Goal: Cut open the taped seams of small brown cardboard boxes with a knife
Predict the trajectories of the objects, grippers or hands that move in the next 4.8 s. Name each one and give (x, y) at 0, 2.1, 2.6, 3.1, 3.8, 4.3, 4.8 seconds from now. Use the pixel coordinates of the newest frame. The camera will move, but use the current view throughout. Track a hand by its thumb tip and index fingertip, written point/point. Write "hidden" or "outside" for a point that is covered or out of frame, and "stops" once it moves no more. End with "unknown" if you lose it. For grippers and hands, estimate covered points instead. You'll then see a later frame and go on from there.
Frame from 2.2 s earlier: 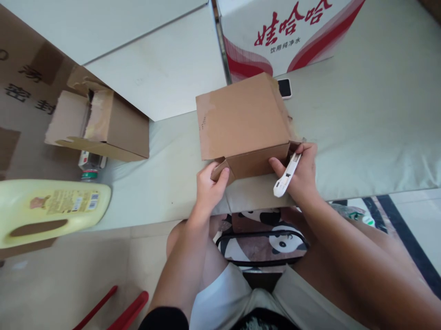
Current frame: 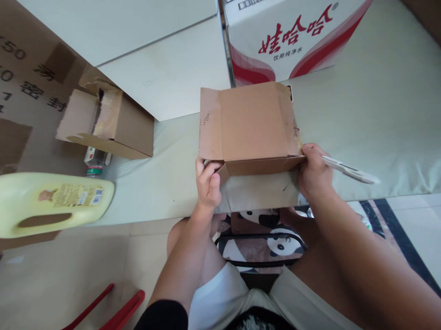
brown cardboard box with yellowish tape: (252, 128) (250, 137) stops
left hand: (216, 176)/(224, 170) (215, 173)/(228, 172) (215, 173)/(226, 178) (215, 173)/(225, 179) (217, 171)/(227, 172) stops

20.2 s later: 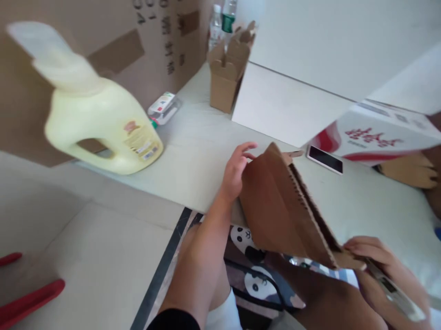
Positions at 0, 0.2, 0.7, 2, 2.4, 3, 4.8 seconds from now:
white utility knife: (393, 291) (386, 302) hidden (355, 243) (410, 246) (416, 262) (327, 221)
brown cardboard box with black print: (286, 206) (291, 209) (304, 202) (283, 168) (300, 184) (286, 186) (274, 163)
left hand: (248, 155)/(257, 148) (257, 150)/(267, 151) (280, 161)/(266, 164) (246, 149)/(250, 150) (277, 190)/(263, 202) (281, 179)/(286, 170) unknown
right hand: (348, 259)/(345, 254) (356, 272)/(359, 276) unknown

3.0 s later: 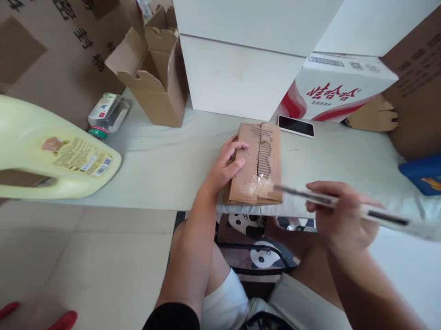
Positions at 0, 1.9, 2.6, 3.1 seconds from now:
white utility knife: (358, 210) (295, 189) (328, 199) (316, 199)
brown cardboard box with black print: (256, 165) (240, 145) (259, 164) (257, 159)
right hand: (332, 193)/(297, 192) (270, 185)/(282, 177) (299, 191)/(319, 188) (298, 184)/(299, 186)

